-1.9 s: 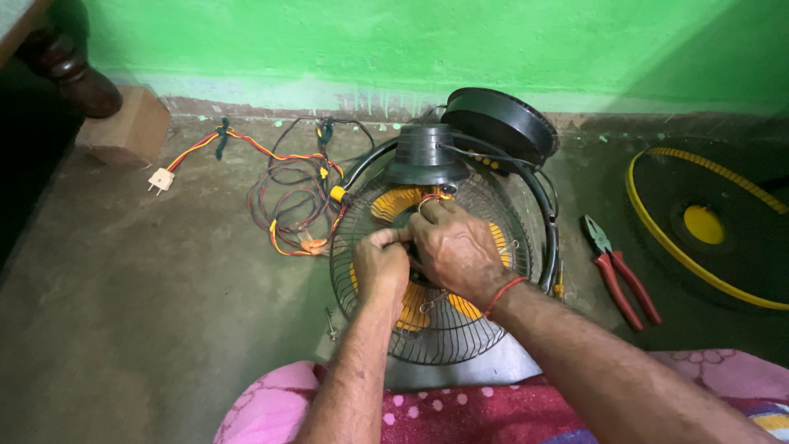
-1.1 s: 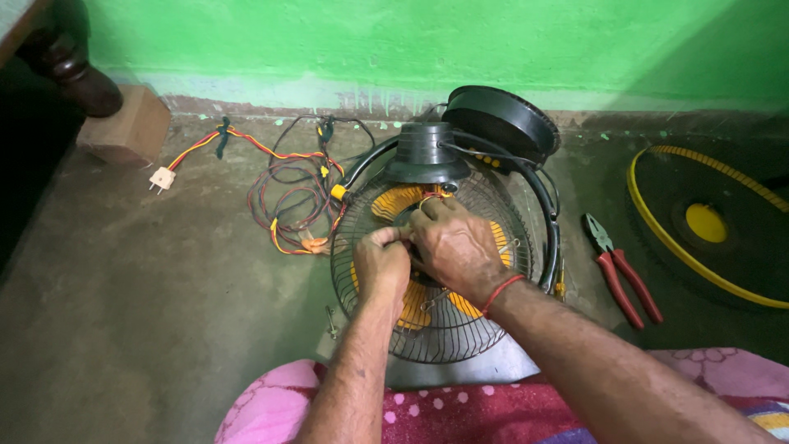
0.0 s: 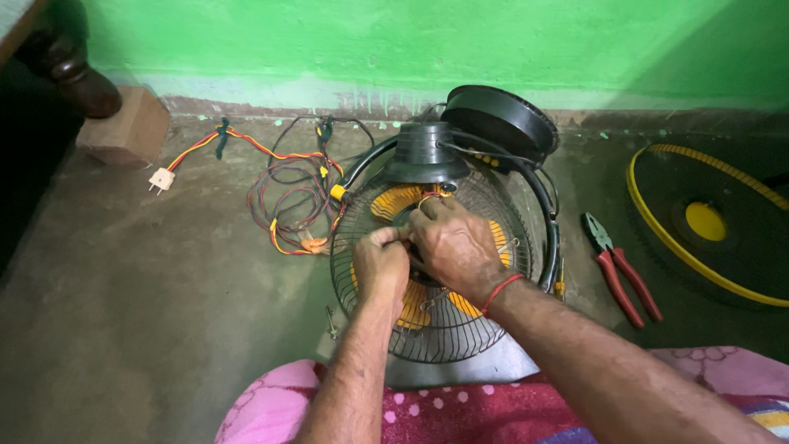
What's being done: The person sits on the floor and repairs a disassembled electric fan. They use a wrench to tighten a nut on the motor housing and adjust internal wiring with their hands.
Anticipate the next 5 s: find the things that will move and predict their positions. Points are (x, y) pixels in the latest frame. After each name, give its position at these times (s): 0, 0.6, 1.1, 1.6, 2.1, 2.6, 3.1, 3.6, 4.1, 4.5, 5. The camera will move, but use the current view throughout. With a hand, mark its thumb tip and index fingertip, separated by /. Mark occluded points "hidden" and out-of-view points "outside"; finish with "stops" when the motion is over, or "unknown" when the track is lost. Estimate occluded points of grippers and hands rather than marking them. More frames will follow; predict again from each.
left hand: (399, 248)/(414, 233) (399, 247)/(412, 231) (400, 247)/(414, 234) (400, 249)/(414, 235) (400, 249)/(414, 236) (401, 247)/(413, 235) (402, 246)/(413, 234) (411, 245)/(409, 233) (417, 235)/(414, 230) (414, 237)/(406, 222) (410, 238)/(405, 223)
right hand: (408, 248)/(418, 229) (409, 248)/(419, 230) (409, 250)/(420, 228) (409, 250)/(420, 230) (409, 248)/(418, 230) (410, 250)/(419, 231) (409, 249)/(420, 231) (445, 239)/(434, 209) (446, 252)/(434, 216) (446, 256)/(434, 219) (445, 263)/(435, 222)

